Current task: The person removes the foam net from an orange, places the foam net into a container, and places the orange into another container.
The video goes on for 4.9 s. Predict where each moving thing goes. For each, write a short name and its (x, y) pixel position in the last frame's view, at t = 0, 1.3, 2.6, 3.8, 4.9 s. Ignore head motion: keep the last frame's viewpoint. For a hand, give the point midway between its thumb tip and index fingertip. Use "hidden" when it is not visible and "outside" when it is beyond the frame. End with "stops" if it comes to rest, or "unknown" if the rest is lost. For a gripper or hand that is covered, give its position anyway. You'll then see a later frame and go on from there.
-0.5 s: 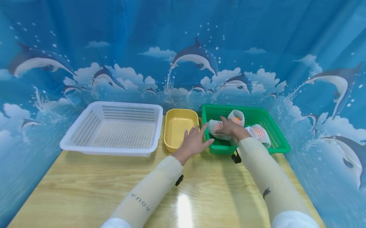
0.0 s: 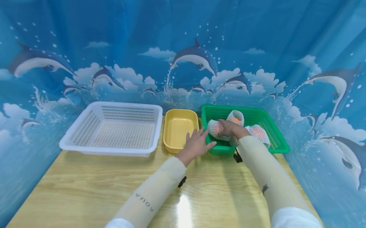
orange: (216, 129) (216, 132) (217, 123) (199, 130) (184, 166)
white foam net: (216, 129) (215, 132) (216, 121) (199, 129) (184, 166)
left hand: (212, 136) (211, 136) (206, 128) (195, 125) (184, 163)
right hand: (218, 126) (217, 131) (218, 121) (202, 128) (187, 166)

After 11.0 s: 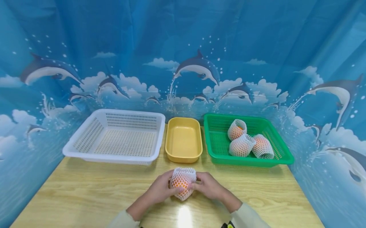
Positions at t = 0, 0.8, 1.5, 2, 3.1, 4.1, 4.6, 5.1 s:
right hand: (185, 182) (182, 185) (183, 186) (184, 184) (180, 186) (184, 185) (182, 188) (182, 189)

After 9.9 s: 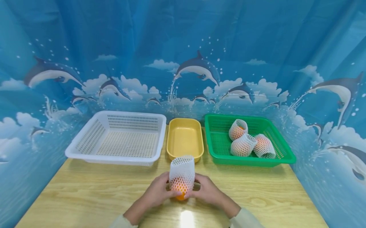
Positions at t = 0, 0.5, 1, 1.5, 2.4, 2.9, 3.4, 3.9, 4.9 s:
white foam net: (182, 174) (182, 172) (185, 168) (185, 167) (186, 163) (183, 142) (180, 136) (178, 138) (176, 143)
right hand: (183, 185) (183, 186) (185, 181) (185, 181) (189, 168) (187, 155) (184, 147) (184, 139) (181, 144)

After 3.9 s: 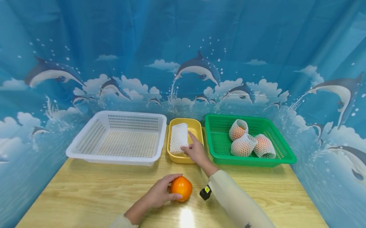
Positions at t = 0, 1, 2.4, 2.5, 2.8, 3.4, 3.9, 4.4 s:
orange: (181, 189) (181, 189) (182, 190) (182, 190) (182, 191) (175, 195) (160, 187) (151, 166)
left hand: (182, 185) (181, 185) (182, 187) (182, 187) (182, 188) (176, 191) (159, 180) (148, 159)
right hand: (184, 139) (181, 144) (169, 140) (167, 140) (161, 144) (160, 147) stops

